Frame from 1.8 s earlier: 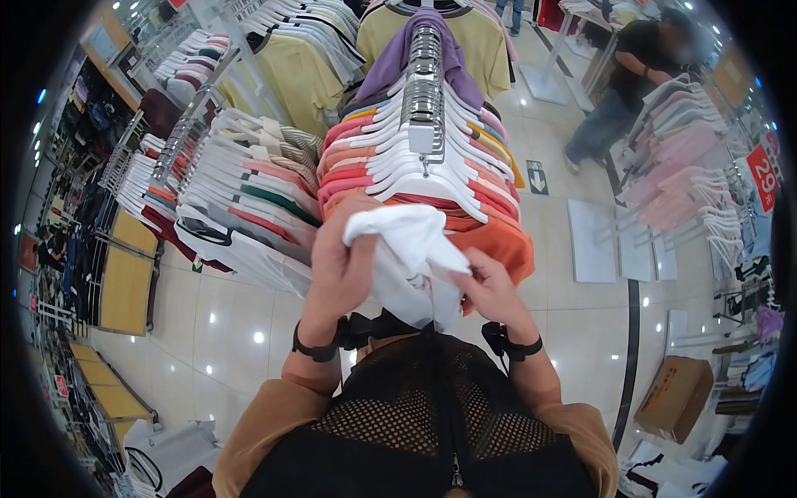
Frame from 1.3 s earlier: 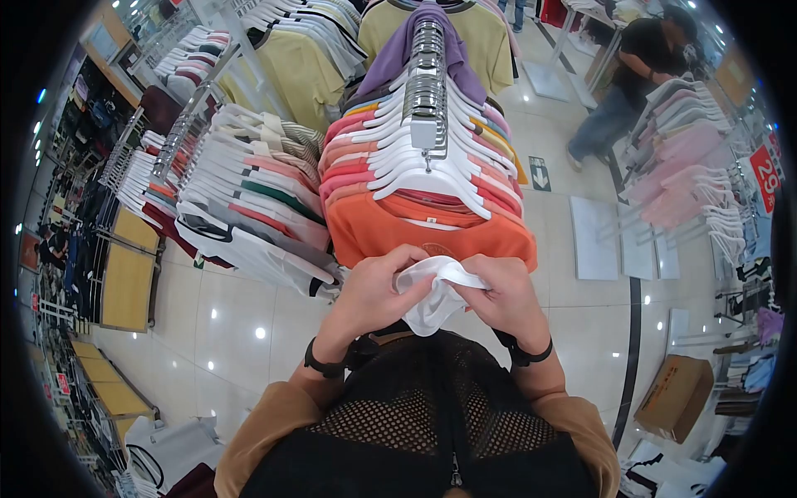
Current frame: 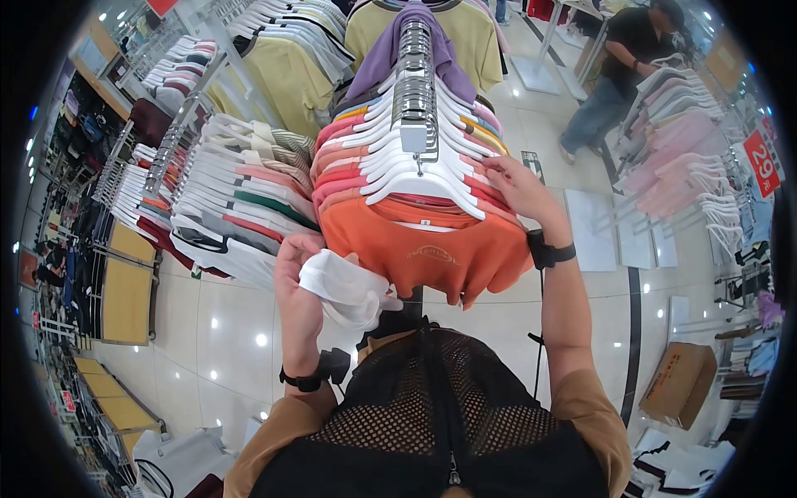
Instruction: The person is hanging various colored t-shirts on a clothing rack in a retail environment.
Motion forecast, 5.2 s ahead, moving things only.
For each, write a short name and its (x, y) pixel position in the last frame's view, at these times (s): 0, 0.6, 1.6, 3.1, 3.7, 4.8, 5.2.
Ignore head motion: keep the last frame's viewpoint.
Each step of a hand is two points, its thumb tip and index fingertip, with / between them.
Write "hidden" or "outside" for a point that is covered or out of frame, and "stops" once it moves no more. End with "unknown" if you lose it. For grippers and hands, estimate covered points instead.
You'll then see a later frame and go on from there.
white t-shirt: (347, 290) (357, 292) (360, 293) (377, 273) (372, 251) (377, 290) (360, 277)
white hanger with metal hook: hidden hidden hidden (478, 266) (432, 264) (384, 261) (348, 232)
left hand: (320, 247)/(311, 244) (342, 252)/(335, 246) (341, 257)/(331, 252) (355, 222)/(341, 241) (387, 260)/(388, 227) (323, 259)/(312, 244) (275, 233)/(265, 236)
right hand: (489, 169)/(486, 163) (489, 156)/(484, 149) (468, 166)/(482, 172) (526, 302)/(526, 293) (462, 291)/(458, 282) (447, 290)/(440, 277) (467, 287)/(468, 270)

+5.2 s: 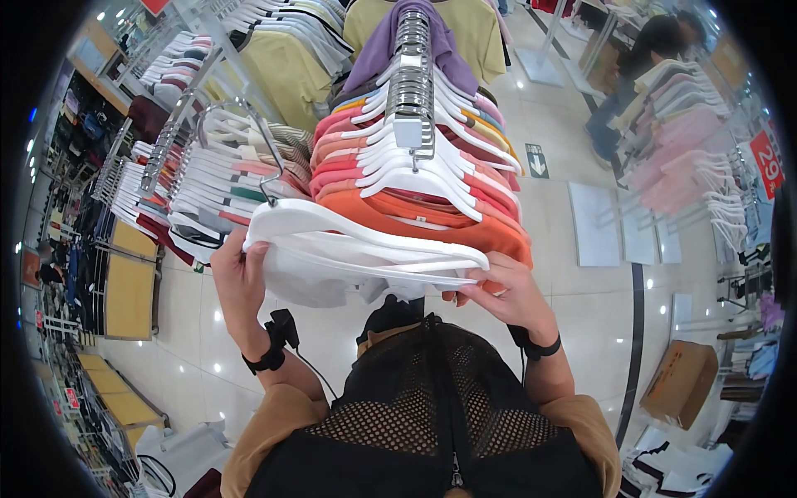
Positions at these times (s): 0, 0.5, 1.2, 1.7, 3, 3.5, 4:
white t-shirt: (355, 276) (383, 273) (394, 269) (398, 285) (418, 281) (423, 254) (437, 240)
white hanger with metal hook: (342, 230) (364, 213) (371, 214) (408, 255) (427, 230) (438, 204) (433, 186)
left hand: (268, 232)/(259, 235) (301, 221)/(283, 238) (307, 213)/(298, 228) (395, 255)/(367, 252) (391, 247)/(374, 234) (419, 169)/(409, 134) (408, 152)/(397, 122)
right hand: (466, 288)/(466, 270) (484, 254)/(492, 236) (497, 254)/(496, 239) (446, 271)/(451, 262) (456, 240)/(465, 243) (462, 215)/(477, 220) (455, 190)/(470, 191)

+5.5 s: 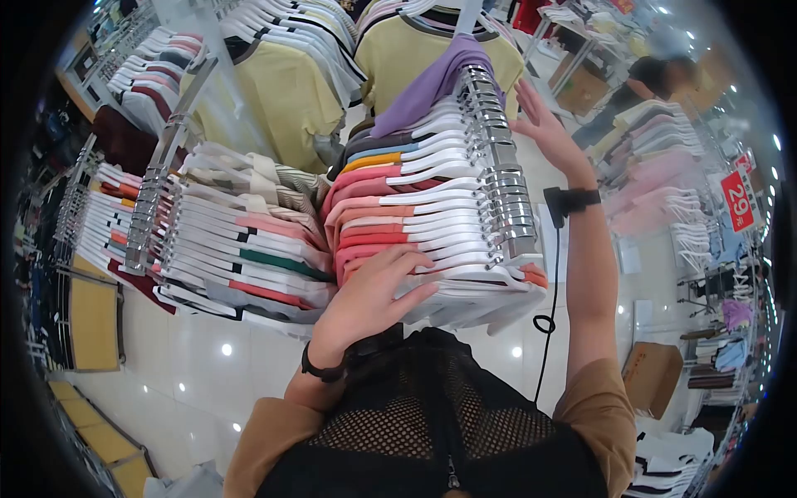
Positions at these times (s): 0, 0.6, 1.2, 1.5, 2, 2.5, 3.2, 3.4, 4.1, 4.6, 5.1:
purple t-shirt: (433, 85) (457, 69) (544, 213) (474, 373) (460, 387) (443, 351) (468, 360) (454, 351) (441, 349) (404, 335) (456, 360)
left hand: (434, 286)/(428, 263) (426, 262)/(418, 251) (462, 276)/(409, 226) (415, 372)/(397, 346) (448, 428)/(462, 375) (425, 357)/(421, 329) (463, 372)/(461, 330) (433, 349)/(438, 322) (391, 326)/(407, 323) (349, 338)/(364, 318) (464, 365)/(462, 335)
right hand: (509, 120)/(519, 78) (516, 65)/(520, 50) (611, 226)/(661, 206) (553, 409)/(573, 426) (492, 397)/(504, 370) (489, 382)/(490, 339) (510, 347)/(499, 341) (500, 350)/(495, 333) (495, 367)/(490, 339) (497, 330)/(494, 321) (467, 378)/(463, 371)

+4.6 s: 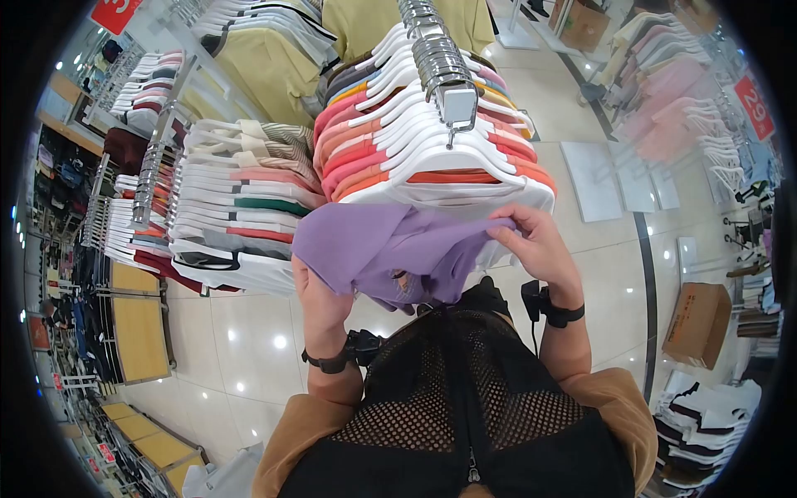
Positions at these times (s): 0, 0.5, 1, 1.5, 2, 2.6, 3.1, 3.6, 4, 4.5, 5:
purple t-shirt: (392, 251) (445, 269) (417, 269) (441, 285) (427, 264) (408, 270) (416, 271) (391, 258) (398, 245) (354, 240) (390, 267)
white hanger with metal hook: hidden hidden hidden hidden hidden hidden (482, 56) (606, 170) (524, 263) (466, 257) (439, 255)
left hand: (309, 241)/(324, 219) (432, 255)/(421, 214) (369, 253)/(369, 238) (410, 265)/(410, 247) (381, 254)/(391, 244) (398, 243)/(394, 244) (386, 249)/(391, 241) (362, 237)/(369, 227) (383, 230)/(388, 220) (430, 261)/(443, 222) (395, 258)/(371, 243)
right hand: (490, 228)/(487, 220) (442, 274)/(433, 263) (457, 264)/(454, 264) (444, 268)/(445, 263) (473, 266)/(476, 260) (471, 96)/(470, 82) (506, 69)/(506, 56) (657, 220)/(652, 220) (565, 266)/(564, 257) (465, 269)/(457, 253) (473, 248)/(463, 253)

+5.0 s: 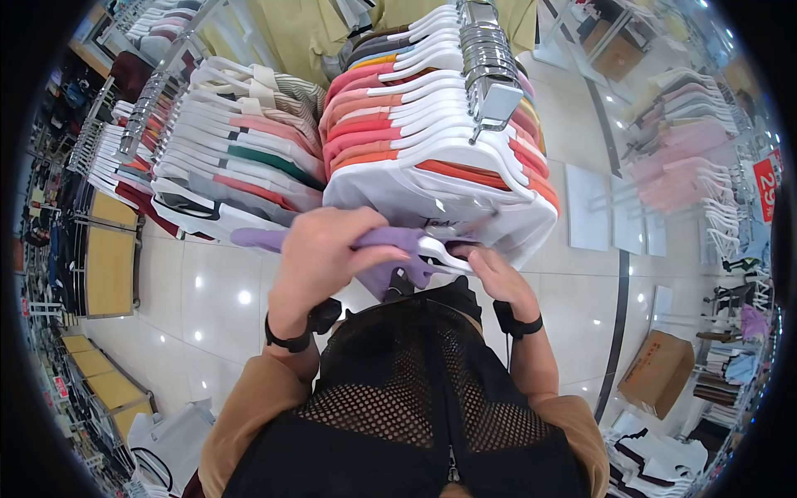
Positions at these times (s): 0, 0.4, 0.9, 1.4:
purple t-shirt: (380, 251) (359, 245) (395, 261) (410, 264)
white hanger with metal hook: (433, 250) (361, 205) (421, 238) (428, 229)
left hand: (391, 245)/(367, 223) (330, 212)/(307, 195) (377, 224)/(364, 218) (384, 236)/(353, 224)
right hand: (468, 250)/(454, 251) (465, 258)/(474, 254) (437, 273)/(445, 265) (466, 261)/(479, 247)

